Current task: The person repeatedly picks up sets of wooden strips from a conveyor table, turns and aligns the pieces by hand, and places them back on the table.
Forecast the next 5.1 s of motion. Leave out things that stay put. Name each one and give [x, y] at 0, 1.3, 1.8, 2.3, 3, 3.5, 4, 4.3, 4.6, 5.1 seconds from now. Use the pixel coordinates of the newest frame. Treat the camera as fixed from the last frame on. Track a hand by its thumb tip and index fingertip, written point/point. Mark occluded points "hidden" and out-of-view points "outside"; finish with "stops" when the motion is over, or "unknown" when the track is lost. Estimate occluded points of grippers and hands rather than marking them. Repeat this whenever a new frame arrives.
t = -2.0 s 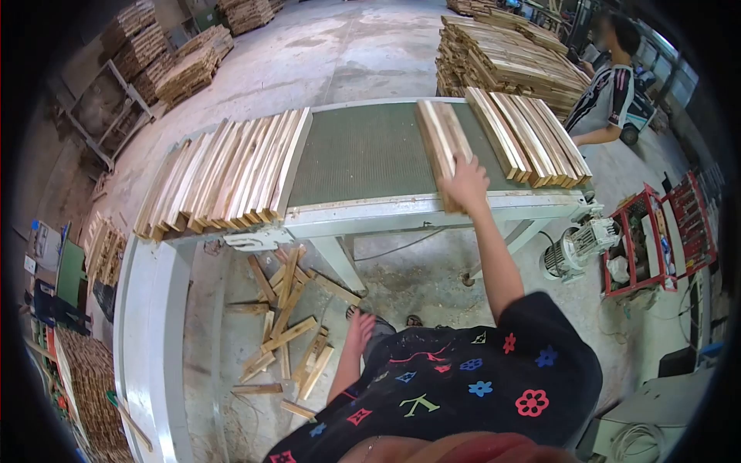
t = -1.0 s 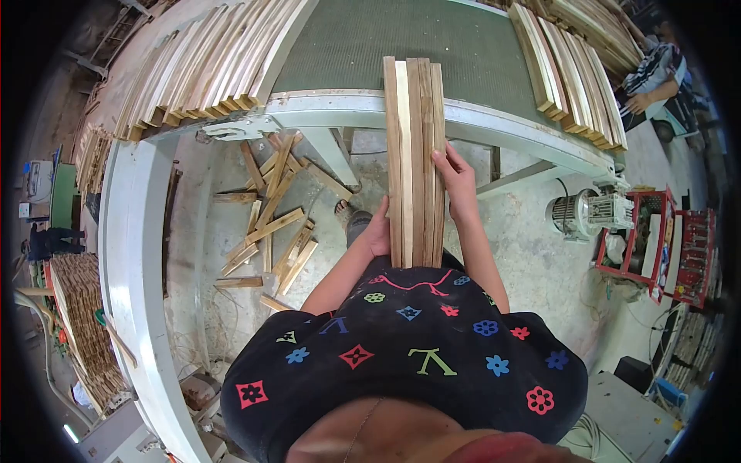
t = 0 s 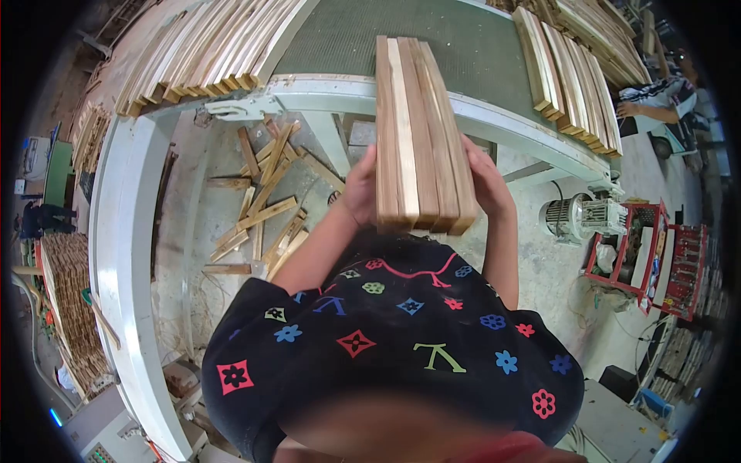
bundle of wooden strips: [419, 130] [400, 136] [412, 138] [399, 158] [410, 104] [385, 106] [373, 119] [371, 131] [386, 136] [374, 131]
left hand: [360, 142]/[416, 141] [367, 163]/[420, 167] [384, 158]/[429, 168] [370, 186]/[413, 192] [352, 99]/[409, 92] [334, 113]/[389, 107] [359, 174]/[402, 177] [364, 179]/[402, 184] [371, 190]/[404, 196] [352, 183]/[392, 186]
right hand: [469, 153]/[446, 129] [372, 179]/[359, 147] [430, 106]/[447, 109] [422, 155]/[426, 135] [466, 182]/[455, 131] [456, 171]/[435, 127] [374, 181]/[353, 163] [378, 189]/[350, 179] [379, 198]/[356, 180] [373, 204]/[345, 185]

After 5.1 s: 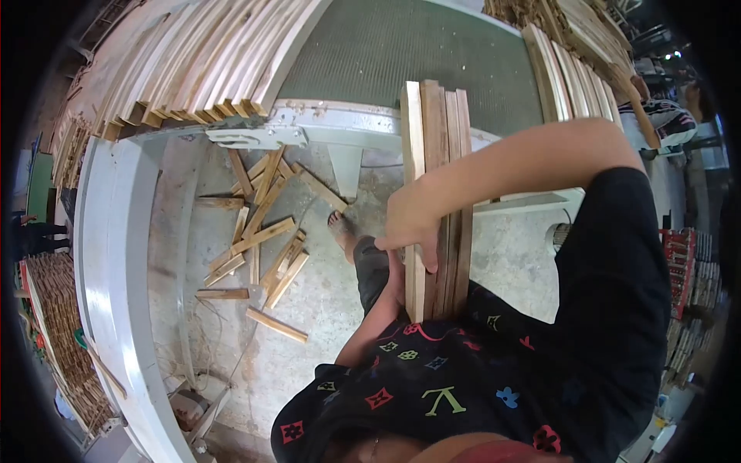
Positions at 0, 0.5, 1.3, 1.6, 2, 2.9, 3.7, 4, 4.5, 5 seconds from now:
bundle of wooden strips: [438, 191] [436, 188] [422, 199] [429, 190] [415, 150] [311, 33] stops
bundle of wooden strips: [553, 76] [553, 76] [553, 76] [553, 76] [553, 76] [528, 87] [501, 66] [499, 68] [439, 171] [427, 180]
left hand: [390, 231]/[428, 231] [411, 212]/[459, 208] [371, 224]/[428, 219] [399, 216]/[443, 218] [393, 186]/[437, 189] [332, 243]/[332, 247] [347, 254]/[349, 259] [360, 250]/[360, 252] [448, 214]/[476, 217] [430, 229]/[464, 230]
right hand: [431, 268]/[394, 242] [486, 117]/[489, 125] [397, 238]/[376, 204] [431, 133]/[450, 127] [415, 133]/[443, 107] [558, 130]/[589, 143] [521, 90]/[558, 94] [517, 85]/[554, 87] [501, 215]/[517, 193] [491, 216]/[497, 184]

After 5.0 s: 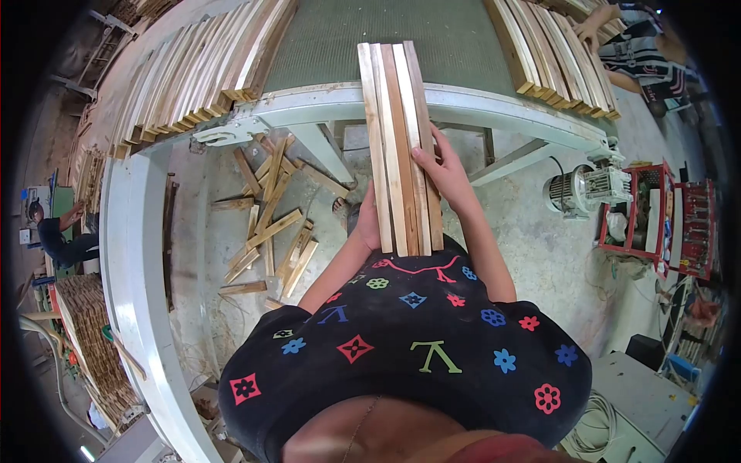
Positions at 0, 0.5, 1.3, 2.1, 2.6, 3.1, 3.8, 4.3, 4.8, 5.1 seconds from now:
bundle of wooden strips: [401, 148] [400, 145] [398, 147] [394, 147] [381, 117] [383, 126] [372, 139] [342, 118] [357, 132] [361, 141]
left hand: [372, 178]/[412, 178] [370, 177]/[412, 180] [367, 184]/[401, 184] [368, 184]/[405, 184] [364, 142]/[410, 132] [345, 143]/[389, 137] [336, 162]/[376, 156] [284, 111]/[335, 84] [316, 149]/[362, 134] [325, 170]/[368, 154]
right hand: [415, 150]/[427, 124] [412, 128]/[438, 101] [410, 140]/[422, 109] [402, 132]/[414, 117] [354, 128]/[357, 59] [414, 130]/[398, 98] [388, 119]/[384, 109] [352, 184]/[354, 110] [371, 169]/[371, 135] [321, 158]/[312, 123]

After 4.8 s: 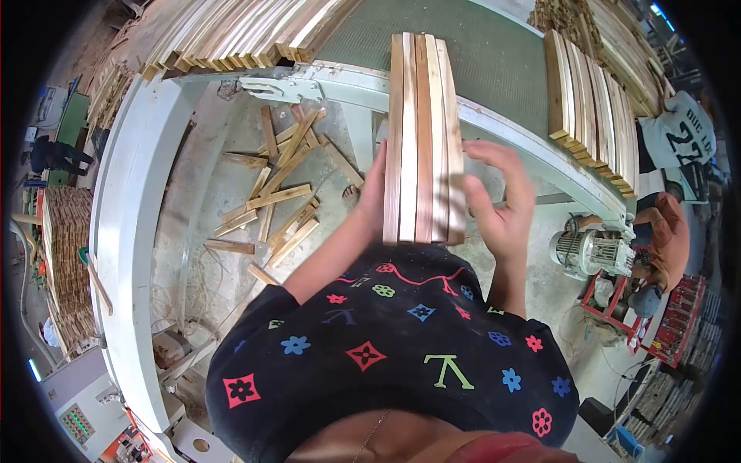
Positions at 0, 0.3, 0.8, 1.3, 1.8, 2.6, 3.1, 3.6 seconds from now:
bundle of wooden strips: [424, 137] [422, 148] [424, 141] [425, 145] [375, 21] hidden hidden hidden
left hand: [385, 140]/[432, 142] [377, 161]/[421, 159] unknown
right hand: [457, 186]/[467, 154] [383, 149]/[386, 112] [446, 125]/[457, 68] [406, 144]/[441, 102] outside [445, 304]/[439, 304] [377, 264]/[374, 267] [547, 238]/[555, 240]

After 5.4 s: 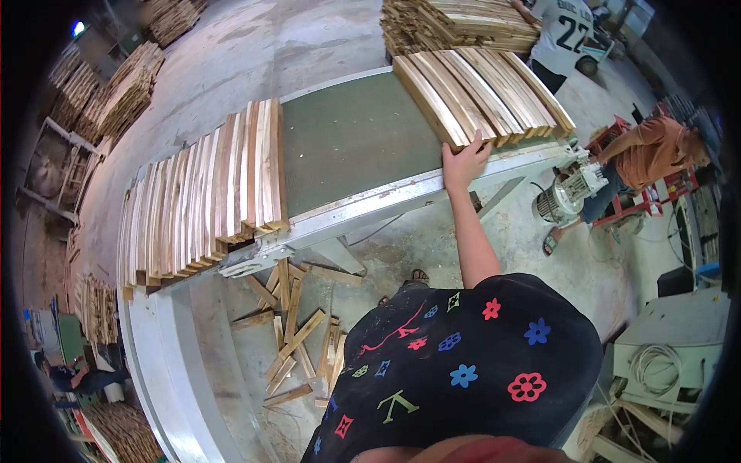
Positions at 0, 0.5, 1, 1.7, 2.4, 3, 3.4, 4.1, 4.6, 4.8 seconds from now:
bundle of wooden strips: [435, 100] [430, 100] [428, 105] [380, 245] [374, 248] [376, 250] [370, 250] [349, 247] [366, 250] [363, 252]
left hand: [344, 335]/[351, 335] [342, 327]/[349, 328] [341, 344]/[348, 346] [353, 255]/[399, 237] [350, 283]/[385, 270] [350, 281]/[396, 278] [341, 280]/[387, 264] [301, 261]/[332, 233] [337, 282]/[375, 263] [338, 283]/[382, 267]
right hand: [446, 144]/[480, 131] [435, 142]/[479, 128] [412, 108]/[443, 84] [386, 263]/[412, 214] [384, 247]/[387, 225] [395, 247]/[401, 221] [395, 257]/[388, 227] [399, 325]/[391, 274] [385, 254]/[383, 242] [384, 259]/[382, 244]

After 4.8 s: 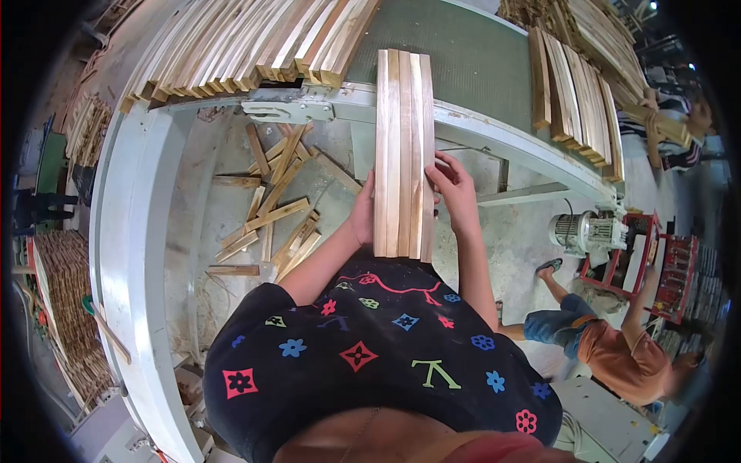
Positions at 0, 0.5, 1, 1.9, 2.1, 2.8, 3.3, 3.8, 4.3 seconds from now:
bundle of wooden strips: [404, 153] [402, 153] [404, 163] [415, 165] [414, 161] [411, 160] [421, 155] [422, 154] [424, 143]
left hand: [367, 167]/[420, 175] [371, 177]/[408, 186] [368, 180]/[424, 194] [384, 183]/[420, 194] [383, 181]/[418, 192] [383, 178]/[423, 187] [391, 172]/[436, 188] [396, 173]/[429, 183] [402, 164]/[443, 175]
right hand: [431, 167]/[432, 153] [378, 144]/[403, 109] [367, 206]/[385, 172] [440, 145]/[443, 129] [436, 141]/[438, 127] [388, 195]/[387, 161] [451, 122]/[463, 130] [375, 182]/[364, 140] [455, 103]/[474, 116]

